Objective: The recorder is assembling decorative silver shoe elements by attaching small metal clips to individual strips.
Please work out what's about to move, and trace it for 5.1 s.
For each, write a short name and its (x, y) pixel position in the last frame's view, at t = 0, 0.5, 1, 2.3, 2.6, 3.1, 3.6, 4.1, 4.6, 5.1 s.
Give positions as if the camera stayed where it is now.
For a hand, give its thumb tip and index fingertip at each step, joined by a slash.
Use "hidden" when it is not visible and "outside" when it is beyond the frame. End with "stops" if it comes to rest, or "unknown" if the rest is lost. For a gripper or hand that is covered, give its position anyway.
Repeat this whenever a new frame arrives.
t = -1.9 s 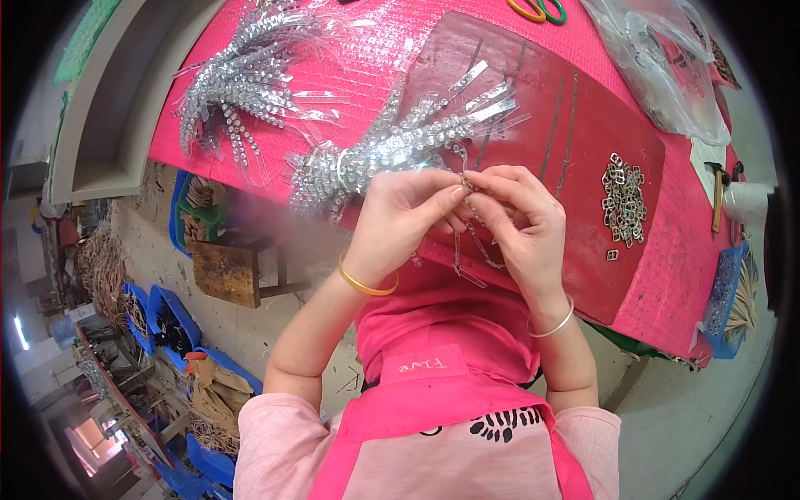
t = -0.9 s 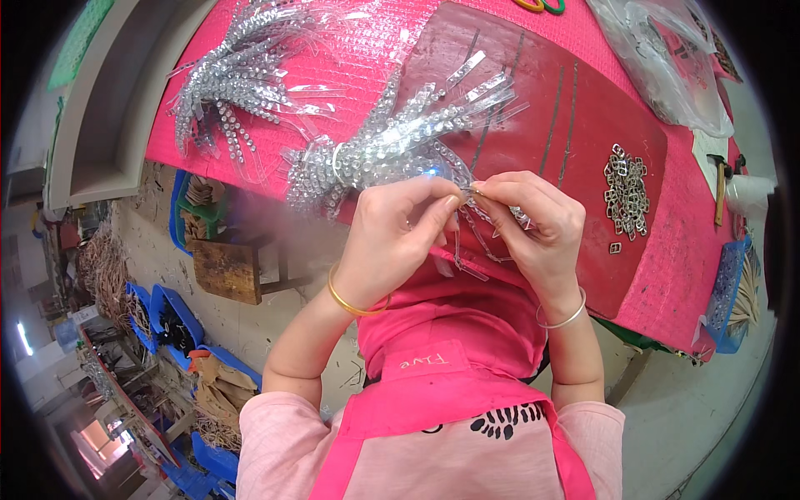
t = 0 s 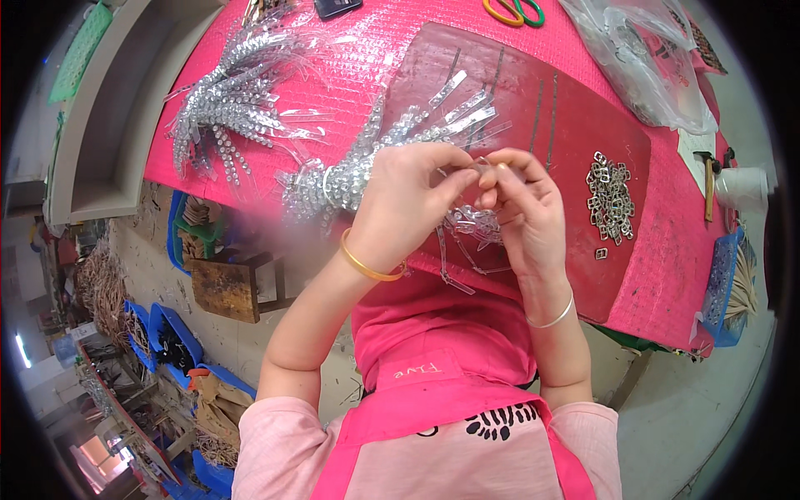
tied bundle of silver rhinestone strips: (350, 177) (358, 176) (360, 173) (383, 177) (388, 172) (379, 175) (376, 175) (383, 203) (370, 177) (372, 175)
small metal buckle: (482, 166) (478, 165) (471, 180) (504, 210) (504, 210) (504, 210) (504, 210) (504, 210) (504, 210) hidden
small metal buckle: hidden hidden hidden (591, 158) (557, 203) (555, 207) (575, 169) (575, 172) (550, 167) (525, 197)
left hand: (468, 177)/(467, 166) (466, 175)/(463, 166) (464, 193)/(469, 184) (510, 165)/(516, 153) (524, 164)/(521, 160) (522, 162)/(524, 167) (526, 160)/(527, 169) (534, 123)/(528, 123) (541, 166)/(540, 163) (513, 192)/(511, 192)
right hand: (504, 163)/(494, 160) (486, 170)/(486, 175) (479, 177)/(474, 176) (594, 155)/(599, 151) (565, 215)/(563, 207) (555, 210)/(563, 201) (586, 167)/(581, 160) (586, 172)/(582, 157) (565, 164)/(554, 150) (528, 189)/(523, 177)

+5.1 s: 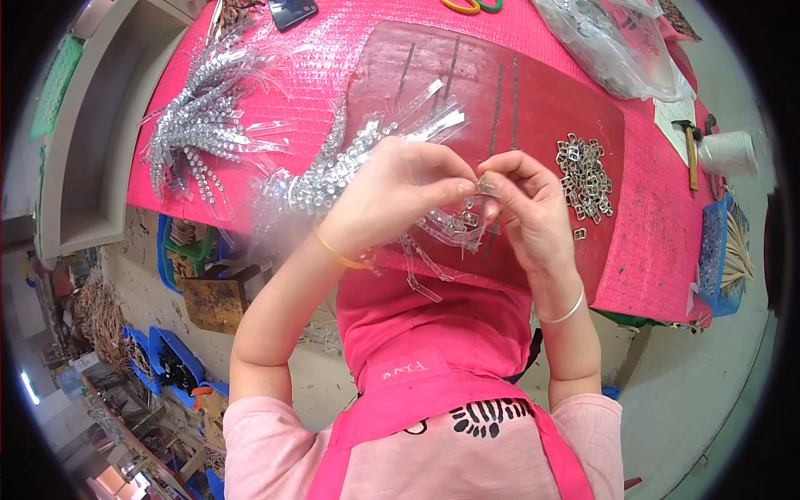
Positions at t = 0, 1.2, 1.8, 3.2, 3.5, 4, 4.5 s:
small metal buckle: (485, 186) (424, 221) (430, 228) (448, 188) (462, 165) (459, 157) (457, 150)
left hand: (470, 183)/(471, 183) (412, 235)/(427, 231) (423, 244)/(431, 247) (435, 207)/(438, 195) (416, 273)/(418, 263) (429, 149)/(421, 145) (434, 122)/(434, 115)
right hand: (488, 178)/(482, 166) (437, 215)/(440, 209) (440, 235)/(438, 225) (449, 181)/(456, 181) (458, 178)/(455, 184) (491, 142)/(491, 135) (560, 150)/(567, 140)

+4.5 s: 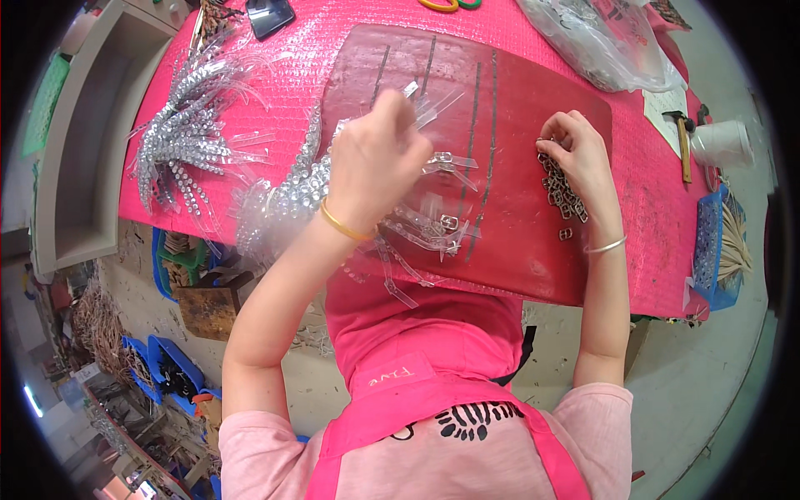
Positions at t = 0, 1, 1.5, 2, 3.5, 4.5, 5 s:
tied bundle of silver rhinestone strips: (309, 194) (292, 193) (293, 196) (301, 193) (298, 199) (283, 201) (291, 197)
small metal buckle: (542, 142) (470, 154) (461, 184) (422, 200) (402, 217) (400, 168) (408, 172)
left hand: (408, 125)/(407, 118) (446, 164)/(451, 162) (431, 184)/(434, 181) (407, 212)/(413, 212) (389, 231)/(404, 229) (386, 187)/(382, 175) (397, 187)/(393, 175)
right hand: (544, 146)/(551, 135) (476, 146)/(467, 141) (470, 175)/(462, 167) (434, 205)/(438, 188) (415, 220)/(414, 206) (434, 184)/(418, 161) (420, 175)/(423, 183)

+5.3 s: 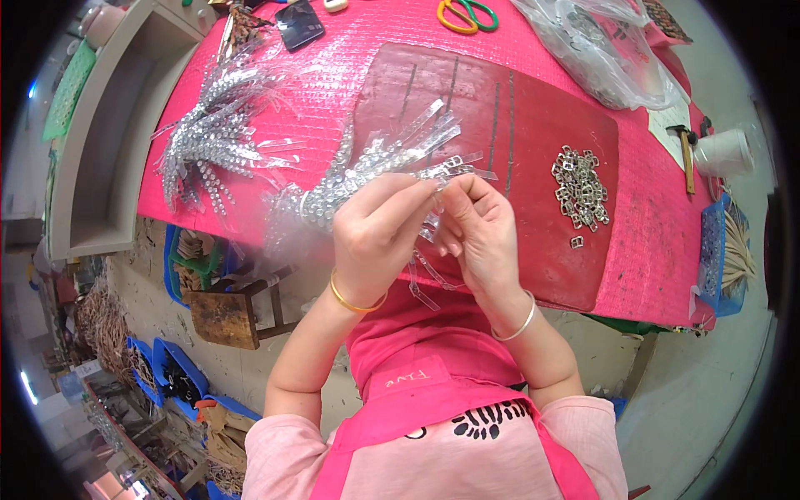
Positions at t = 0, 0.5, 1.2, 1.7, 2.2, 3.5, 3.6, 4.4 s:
tied bundle of silver rhinestone strips: (338, 194) (381, 186) (348, 197) (350, 203) (377, 201) (351, 190) (351, 189) (344, 195)
small metal buckle: (440, 185) (447, 208) (455, 236) hidden hidden hidden hidden hidden
small metal buckle: (576, 241) (576, 241) (576, 241) (573, 236) (583, 248) (510, 171) (511, 171) (498, 192)
left hand: (425, 199)/(430, 186) (429, 264)/(450, 251) (428, 284)/(436, 274) (412, 163)/(388, 150) (483, 122)/(483, 128) (495, 168)/(497, 178) (496, 168)/(498, 178) (472, 197)/(471, 194)
right hand: (450, 185)/(447, 196) (463, 214)/(456, 213) (452, 240)/(458, 244) (572, 246)/(574, 235) (581, 253)/(585, 244) (516, 164)/(509, 158) (517, 165)/(509, 160) (497, 186)/(493, 178)

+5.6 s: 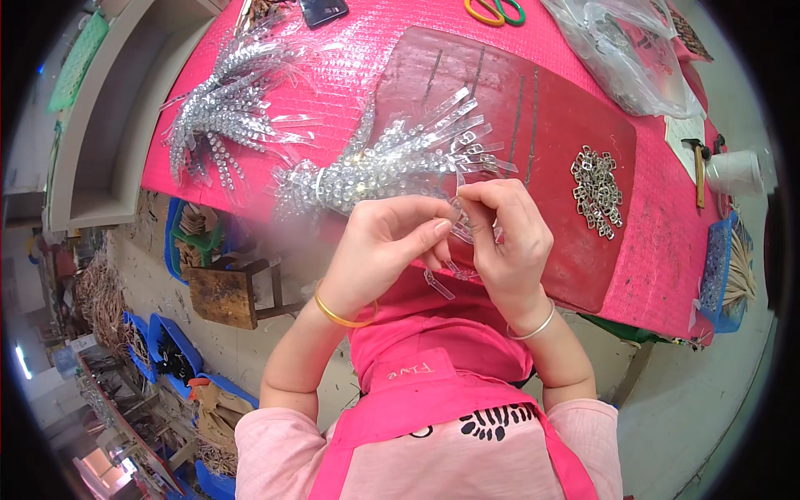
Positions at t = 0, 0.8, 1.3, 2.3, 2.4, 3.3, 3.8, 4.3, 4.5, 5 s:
small metal buckle: (456, 204) (452, 220) (451, 209) (453, 213) (452, 213) (473, 182) (468, 166) (467, 201) (482, 216) hidden
left hand: (445, 224)/(454, 217) (443, 232)/(451, 225) (436, 214)/(455, 223) (434, 224)/(453, 229) (435, 226)/(452, 231) (450, 199)/(458, 191) (454, 180)/(453, 168) (454, 215)/(460, 208) (460, 263)/(463, 250) (437, 274)/(438, 269)
right hand: (472, 202)/(473, 192) (457, 227)/(453, 205) (463, 212)/(461, 201) (465, 207)/(459, 201) (464, 210)/(460, 205) (492, 172)/(481, 176) (489, 170)/(485, 182) (484, 181)/(477, 182) (488, 203)/(487, 213) (589, 164)/(594, 153)

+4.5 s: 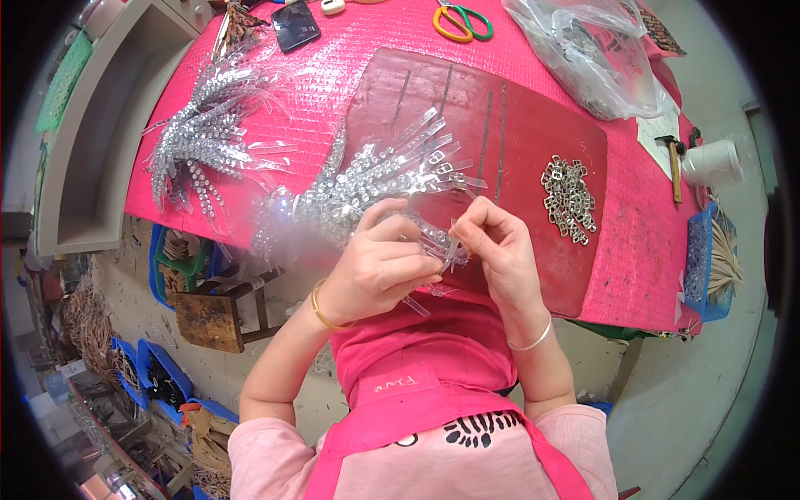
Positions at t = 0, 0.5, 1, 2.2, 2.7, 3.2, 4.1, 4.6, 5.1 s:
tied bundle of silver rhinestone strips: (342, 200) (346, 199) (346, 199) (360, 205) (349, 204) (335, 200) (325, 201) (317, 207) (322, 198)
small metal buckle: hidden (563, 167) (567, 185) (515, 169) (520, 168) (490, 177) (482, 181) (453, 196) (412, 207)
left hand: (436, 280)/(438, 268) (415, 292)/(416, 287) (443, 252)/(446, 240) (433, 131)/(442, 128) (470, 164)/(472, 161) (481, 171)/(480, 174) (471, 186)/(471, 188) (436, 201)/(436, 193) (406, 220)/(418, 214)
right hand: (460, 221)/(459, 231) (562, 173)/(565, 163) (571, 187)/(574, 187) (524, 172)/(516, 153) (533, 162)/(523, 151) (503, 163)/(493, 156) (494, 172)/(488, 167) (465, 191)/(466, 184) (423, 218)/(428, 201)

